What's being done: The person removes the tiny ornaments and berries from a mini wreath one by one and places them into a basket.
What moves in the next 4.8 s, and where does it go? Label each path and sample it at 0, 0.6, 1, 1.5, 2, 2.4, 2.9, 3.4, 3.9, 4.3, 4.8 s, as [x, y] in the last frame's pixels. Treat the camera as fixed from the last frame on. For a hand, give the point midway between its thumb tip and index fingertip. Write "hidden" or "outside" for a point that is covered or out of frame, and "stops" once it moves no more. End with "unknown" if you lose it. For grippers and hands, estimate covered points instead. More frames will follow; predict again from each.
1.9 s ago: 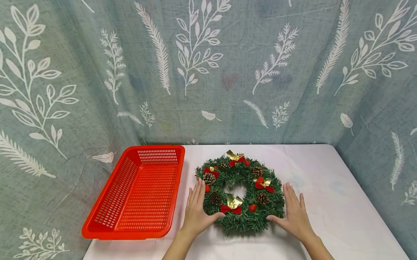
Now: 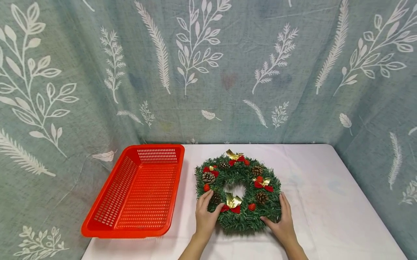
small brown pine cone: [216, 199] [214, 197] [213, 194] [208, 189] [197, 190] [184, 194] [166, 201] [147, 207] [145, 207] [146, 207] [152, 206]
left hand: [211, 197] [210, 195] [208, 192] [204, 190] [192, 190] [180, 193] [161, 200] [142, 204] [140, 204] [142, 204] [148, 205]

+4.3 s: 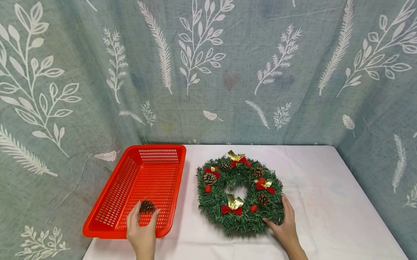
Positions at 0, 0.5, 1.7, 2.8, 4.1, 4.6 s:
small brown pine cone: [147, 207] [153, 206] [159, 208] [161, 213] stops
left hand: [143, 205] [149, 205] [155, 209] [159, 197] [168, 185] [184, 183]

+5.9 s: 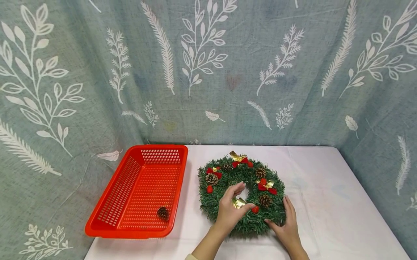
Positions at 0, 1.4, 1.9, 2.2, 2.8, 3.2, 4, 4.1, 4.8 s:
small red berry ornament: [255, 209] [255, 209] [255, 209] [255, 211] [253, 209] [251, 205] [249, 210] [248, 209] [236, 206]
left hand: [241, 193] [249, 205] [249, 207] [249, 208] [249, 207] [246, 204] [244, 211] [243, 210] [231, 205]

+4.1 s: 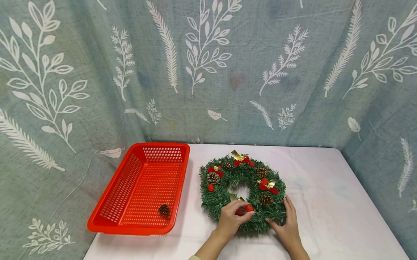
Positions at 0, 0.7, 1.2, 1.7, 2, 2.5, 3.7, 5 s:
small red berry ornament: [249, 208] [237, 204] [223, 199] [208, 197] [196, 199] [181, 199] [164, 199] [177, 185]
left hand: [244, 209] [232, 203] [217, 199] [202, 197] [190, 197] [175, 199] [157, 199] [153, 199]

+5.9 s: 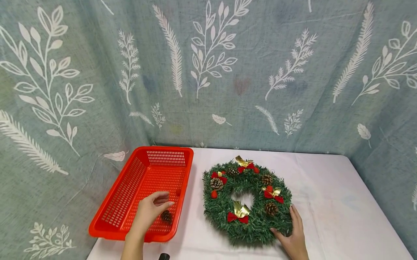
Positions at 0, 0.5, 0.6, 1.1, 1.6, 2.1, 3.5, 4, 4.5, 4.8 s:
left hand: [166, 197] [181, 195] [184, 195] [202, 192] [208, 192] [209, 193] [208, 194] [206, 193] [204, 188] [204, 188]

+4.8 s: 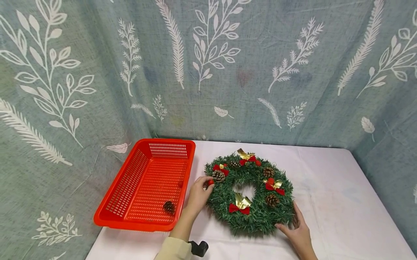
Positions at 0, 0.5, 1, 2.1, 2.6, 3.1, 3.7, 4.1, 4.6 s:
small red berry ornament: [211, 182] [210, 181] [209, 187] [178, 181] [169, 181] [160, 173] [165, 179] stops
left hand: [206, 180] [205, 181] [203, 187] [173, 182] [163, 181] [155, 174] [160, 179] stops

